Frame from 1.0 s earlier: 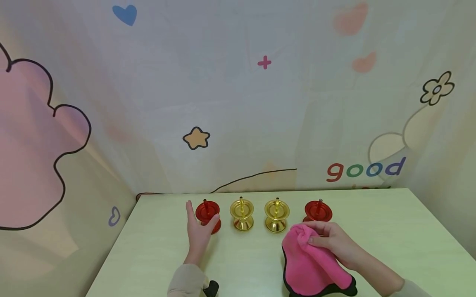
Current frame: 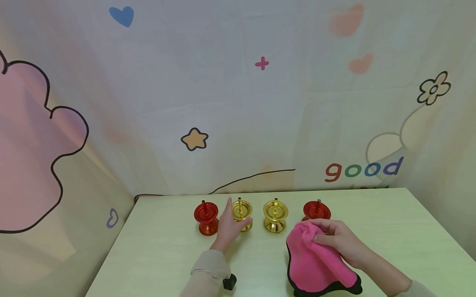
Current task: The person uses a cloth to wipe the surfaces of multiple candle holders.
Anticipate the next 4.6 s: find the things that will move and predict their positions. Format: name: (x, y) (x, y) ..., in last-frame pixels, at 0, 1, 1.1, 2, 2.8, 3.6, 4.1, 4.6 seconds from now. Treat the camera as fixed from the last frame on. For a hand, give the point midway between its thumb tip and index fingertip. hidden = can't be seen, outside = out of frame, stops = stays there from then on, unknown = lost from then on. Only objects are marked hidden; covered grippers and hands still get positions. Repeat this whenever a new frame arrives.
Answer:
pink cloth with black edging: (318, 261) (315, 251) (313, 247) (302, 243) (307, 242) (299, 241) (305, 260) (309, 268)
gold candle holder: (241, 214) (246, 222) (249, 224) (270, 233) (270, 232) (265, 232) (262, 233) (267, 241)
left hand: (243, 203) (249, 210) (252, 212) (276, 223) (277, 224) (279, 225) (280, 228) (281, 233)
right hand: (305, 222) (305, 214) (304, 211) (279, 210) (286, 210) (277, 231) (274, 227) (276, 235)

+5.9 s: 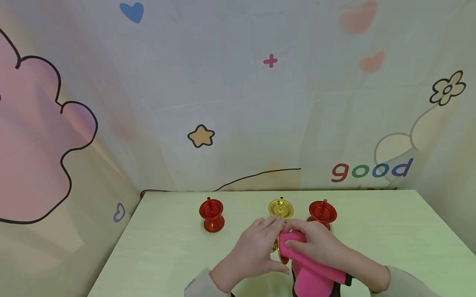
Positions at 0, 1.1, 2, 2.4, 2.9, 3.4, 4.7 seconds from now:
pink cloth with black edging: (312, 269) (313, 270) (311, 269) (311, 265) (315, 254) (307, 264) (315, 270)
gold candle holder: (274, 244) (273, 247) (273, 247) (274, 244) (274, 238) (276, 240) (282, 256)
right hand: (283, 234) (283, 236) (282, 235) (286, 225) (295, 215) (286, 224) (291, 230)

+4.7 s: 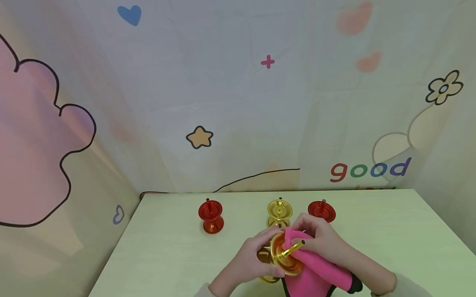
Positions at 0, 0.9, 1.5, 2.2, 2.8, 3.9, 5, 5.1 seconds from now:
pink cloth with black edging: (314, 270) (314, 270) (315, 270) (309, 266) (310, 264) (306, 266) (306, 229) (305, 232)
gold candle holder: (281, 256) (284, 254) (284, 248) (283, 241) (282, 240) (282, 240) (269, 241) (268, 239)
left hand: (285, 240) (283, 229) (290, 238) (287, 231) (280, 230) (284, 232) (270, 224) (269, 222)
right hand: (290, 230) (293, 227) (295, 227) (293, 220) (293, 219) (292, 220) (305, 205) (305, 207)

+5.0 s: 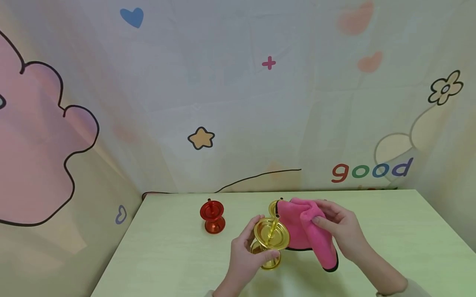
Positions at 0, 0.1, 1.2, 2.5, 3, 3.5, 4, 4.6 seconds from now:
pink cloth with black edging: (307, 229) (306, 232) (306, 263) (307, 264) (309, 267) (310, 269) (310, 266) (307, 262)
gold candle holder: (270, 241) (269, 239) (280, 245) (280, 240) (283, 244) (285, 245) (284, 241) (282, 237)
left hand: (271, 224) (270, 222) (275, 224) (280, 224) (278, 225) (278, 220) (282, 221) (274, 217)
right hand: (307, 205) (306, 207) (292, 226) (294, 224) (294, 224) (294, 225) (293, 222) (294, 219)

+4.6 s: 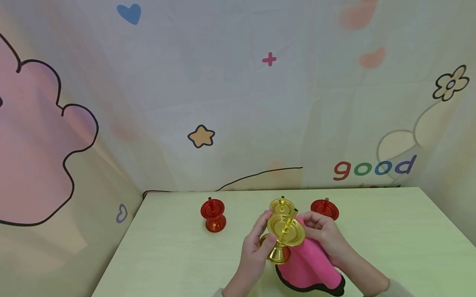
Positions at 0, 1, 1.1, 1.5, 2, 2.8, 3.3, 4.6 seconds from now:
pink cloth with black edging: (308, 262) (313, 263) (313, 264) (309, 262) (312, 263) (315, 265) (324, 262) (332, 267)
gold candle holder: (283, 237) (283, 242) (282, 243) (282, 233) (285, 239) (277, 242) (254, 209) (253, 208)
left hand: (275, 216) (282, 220) (280, 220) (273, 212) (282, 217) (278, 224) (256, 196) (256, 196)
right hand: (295, 218) (292, 220) (293, 221) (293, 217) (295, 219) (298, 225) (310, 224) (318, 227)

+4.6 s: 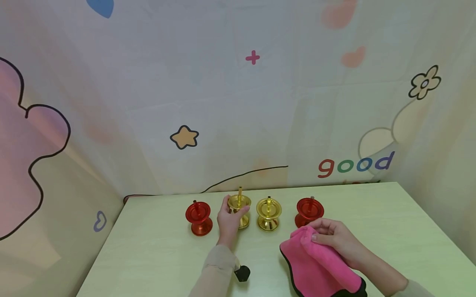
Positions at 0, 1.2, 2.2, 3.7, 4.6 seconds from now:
pink cloth with black edging: (318, 266) (319, 263) (329, 259) (317, 236) (313, 253)
gold candle holder: (269, 214) (269, 214) (269, 214) (290, 232) (285, 235)
left hand: (242, 196) (262, 202) (271, 201) (291, 216) (293, 221)
right hand: (304, 226) (306, 224) (319, 218) (300, 203) (301, 212)

